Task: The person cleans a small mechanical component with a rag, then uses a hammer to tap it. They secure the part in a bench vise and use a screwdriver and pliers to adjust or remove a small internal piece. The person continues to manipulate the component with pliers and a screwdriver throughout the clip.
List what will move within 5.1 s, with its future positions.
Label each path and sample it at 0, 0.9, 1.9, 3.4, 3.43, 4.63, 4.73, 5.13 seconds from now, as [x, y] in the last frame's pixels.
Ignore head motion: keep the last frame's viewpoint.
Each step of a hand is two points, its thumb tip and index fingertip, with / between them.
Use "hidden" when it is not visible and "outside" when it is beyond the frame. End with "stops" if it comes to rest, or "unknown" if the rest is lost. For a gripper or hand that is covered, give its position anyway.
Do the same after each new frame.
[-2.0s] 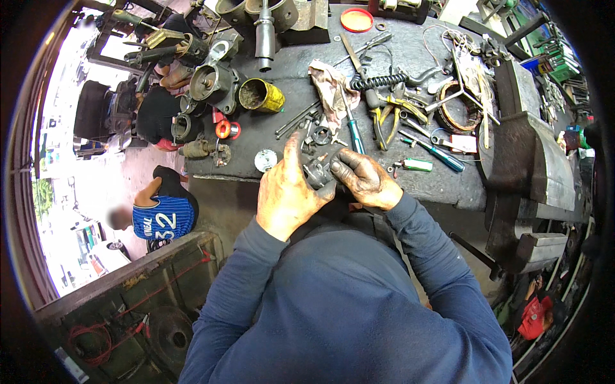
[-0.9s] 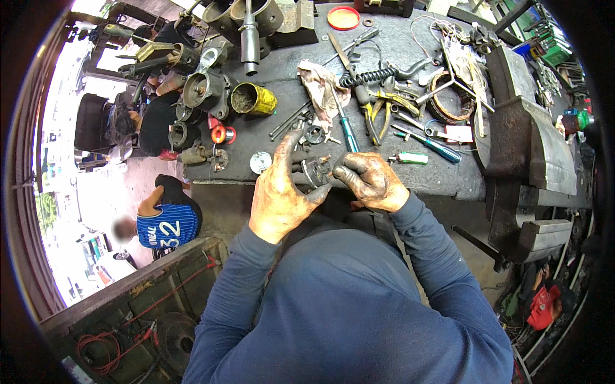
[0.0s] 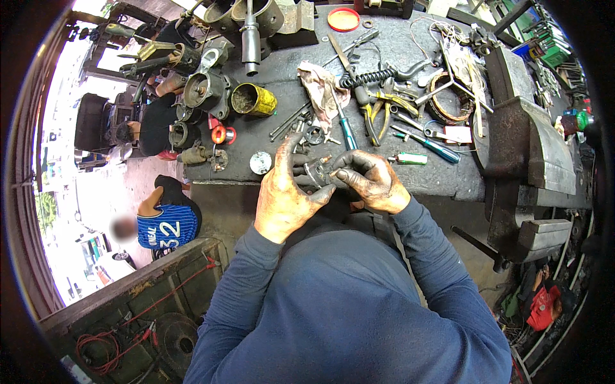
black solenoid cap with two studs: [318, 172] [319, 173] [330, 184] [316, 210] [316, 215] [459, 232] [463, 229] [462, 207]
left hand: [333, 188]/[300, 132] [331, 186]/[297, 134] [323, 173]/[323, 164] [306, 232]/[313, 199] [307, 235]/[314, 200] [444, 243]/[454, 208] [449, 241]/[456, 206] [454, 226]/[461, 182]
right hand: [337, 177]/[335, 170] [346, 164]/[340, 163] [341, 179]/[336, 172] [333, 216]/[333, 204] [332, 220]/[333, 208] [470, 249]/[479, 238] [475, 249]/[483, 237] [468, 246]/[474, 235]

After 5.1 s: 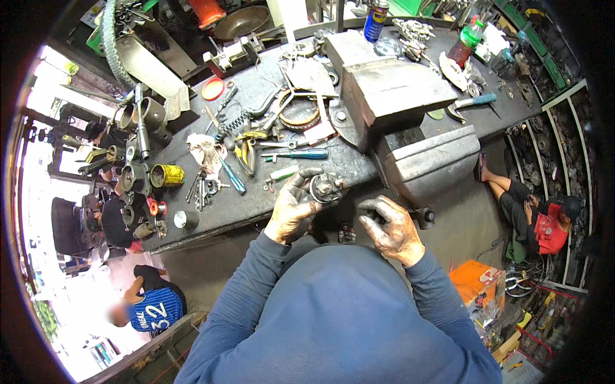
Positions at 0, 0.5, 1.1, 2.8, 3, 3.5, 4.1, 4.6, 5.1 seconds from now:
black solenoid cap with two studs: [325, 187] [320, 173] [334, 177] [344, 144] [345, 139] [320, 142] [305, 155] stops
steel vise handle bar: [413, 214] [413, 214] [413, 214] [387, 220] [383, 221] [462, 191] [450, 193] [465, 184] [472, 184]
grey sliding vise jaw: [432, 161] [432, 161] [432, 161] [403, 169] [410, 166] [412, 156] [418, 152] stops
left hand: [321, 206]/[318, 168] [311, 192]/[315, 156] [351, 193]/[321, 142] [352, 163]/[335, 131] [351, 160]/[329, 119] [326, 164]/[297, 106] [315, 175]/[278, 119] [312, 173]/[284, 126] [313, 182]/[280, 125]
right hand: [364, 219]/[364, 206] [360, 237]/[361, 226] [337, 205]/[348, 172] [372, 221]/[372, 217] [357, 226]/[355, 227] [478, 194]/[485, 175] [449, 202]/[450, 185] [465, 198]/[473, 173] [461, 205]/[455, 187]

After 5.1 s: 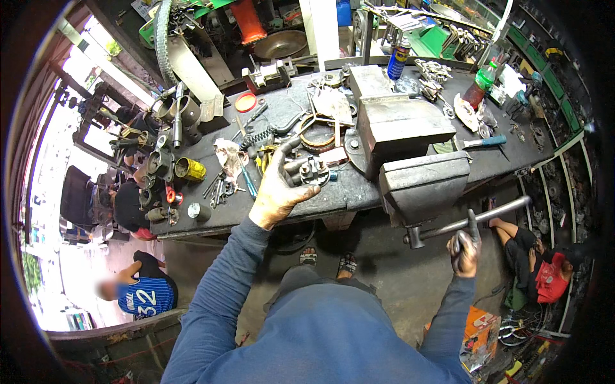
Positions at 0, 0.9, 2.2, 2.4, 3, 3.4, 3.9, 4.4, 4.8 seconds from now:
black solenoid cap with two studs: [313, 172] [353, 161] [342, 158] [317, 161] [335, 157] [346, 154] [354, 154] [364, 153] [365, 157]
steel vise handle bar: [471, 220] [462, 218] [348, 245] [471, 215] [362, 240] [469, 216] [342, 251] [391, 240] [400, 243]
grey sliding vise jaw: [425, 184] [417, 182] [421, 178] [419, 176] [419, 179] [416, 174] [414, 177] [418, 183] [420, 186]
left hand: [318, 192]/[298, 140] [356, 180]/[347, 142] [342, 178]/[336, 144] [320, 180]/[313, 147] [339, 177]/[331, 143] [348, 173]/[340, 138] [355, 174]/[347, 139] [362, 171]/[356, 139] [364, 175]/[357, 143]
right hand: [456, 238]/[453, 221] [444, 236]/[448, 213] [358, 260]/[355, 247] [439, 244]/[434, 222] [357, 236]/[350, 232] [445, 241]/[452, 215] [391, 262]/[388, 244] [388, 254]/[385, 241] [398, 252]/[394, 250]

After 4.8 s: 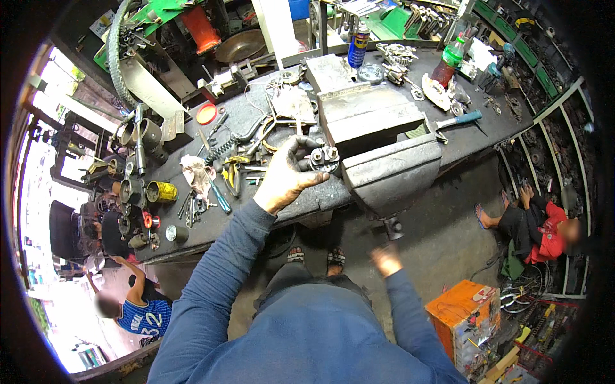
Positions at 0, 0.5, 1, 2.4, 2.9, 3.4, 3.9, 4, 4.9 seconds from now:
black solenoid cap with two studs: [325, 158] [327, 159] [329, 161] [338, 156] [341, 154] [338, 155] [344, 152] stops
steel vise handle bar: [382, 233] [423, 213] [433, 211] [391, 233] [350, 246] [454, 210] [401, 229] [405, 225] hidden
grey sliding vise jaw: [393, 173] [395, 173] [394, 176] [388, 181] [387, 180] [387, 182] [398, 179] [406, 178] hidden
orange hacksaw blade: [298, 123] [298, 123] [298, 123] [298, 123] [298, 123] [298, 123] [298, 123] [298, 123] [311, 100]
left hand: [326, 178]/[315, 145] [329, 178]/[319, 146] [335, 178]/[323, 148] [338, 176]/[326, 143] [332, 169]/[325, 141] [333, 173]/[324, 145] [339, 171]/[330, 142] [338, 174]/[324, 142] [246, 250]/[236, 239]
right hand: [381, 244]/[377, 242] [408, 232]/[411, 218] [428, 230]/[427, 226] [384, 232]/[397, 217] [348, 246]/[344, 241] [462, 237]/[459, 202] [407, 231]/[420, 211] [403, 233]/[413, 224] [323, 117]/[330, 104]

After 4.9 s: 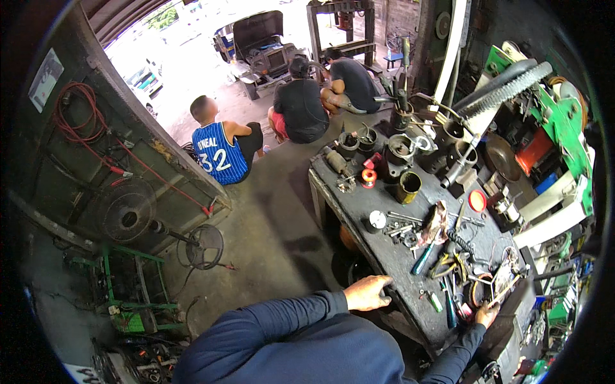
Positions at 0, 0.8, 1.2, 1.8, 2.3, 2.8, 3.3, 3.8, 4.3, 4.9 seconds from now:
orange hacksaw blade: [502, 293] [460, 337] [466, 377] outside outside outside outside outside outside hidden
left hand: [387, 302]/[391, 285] [480, 310]/[479, 307] [466, 368]/[474, 352] [490, 358]/[499, 353] [487, 362]/[493, 356] [487, 363]/[492, 360] [487, 362]/[491, 359] [486, 361]/[492, 357] [485, 360]/[491, 356] [481, 365]/[490, 360]
right hand: [486, 301]/[496, 300] [447, 349]/[460, 335] outside outside outside/[458, 383] outside/[458, 378] outside/[461, 379] outside/[459, 379] outside/[462, 378] outside

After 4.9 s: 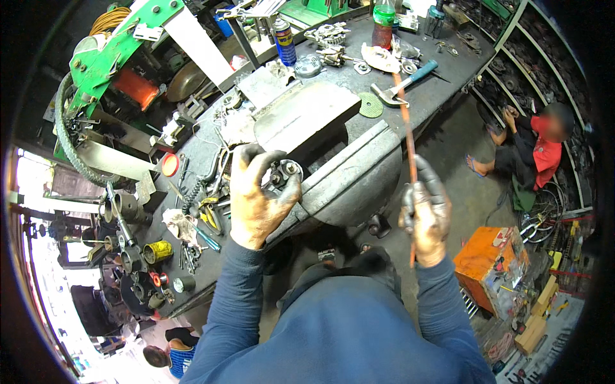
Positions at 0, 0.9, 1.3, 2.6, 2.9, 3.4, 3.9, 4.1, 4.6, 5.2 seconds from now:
orange hacksaw blade: [411, 158] [371, 106] [371, 117] stops
teal-handled flat screwdriver: [204, 235] [204, 235] [204, 235] [342, 208] [381, 164] [352, 164] [353, 165] [351, 156] [343, 161] [336, 166]
left hand: [292, 175]/[285, 161] [292, 200]/[276, 173] [300, 211]/[272, 196] [320, 239]/[303, 216] [294, 189]/[267, 170] [290, 181]/[279, 165] [288, 179]/[281, 167] [289, 180]/[282, 165] [290, 182]/[263, 166] [294, 178]/[261, 165]
right hand: [411, 187]/[410, 160] [384, 141]/[377, 127] [376, 102]/[369, 92] [332, 254]/[306, 204] [402, 177]/[393, 157] [388, 162]/[371, 145] [387, 160]/[369, 152] [386, 150]/[366, 141] [381, 149]/[361, 139] [381, 157]/[346, 140]

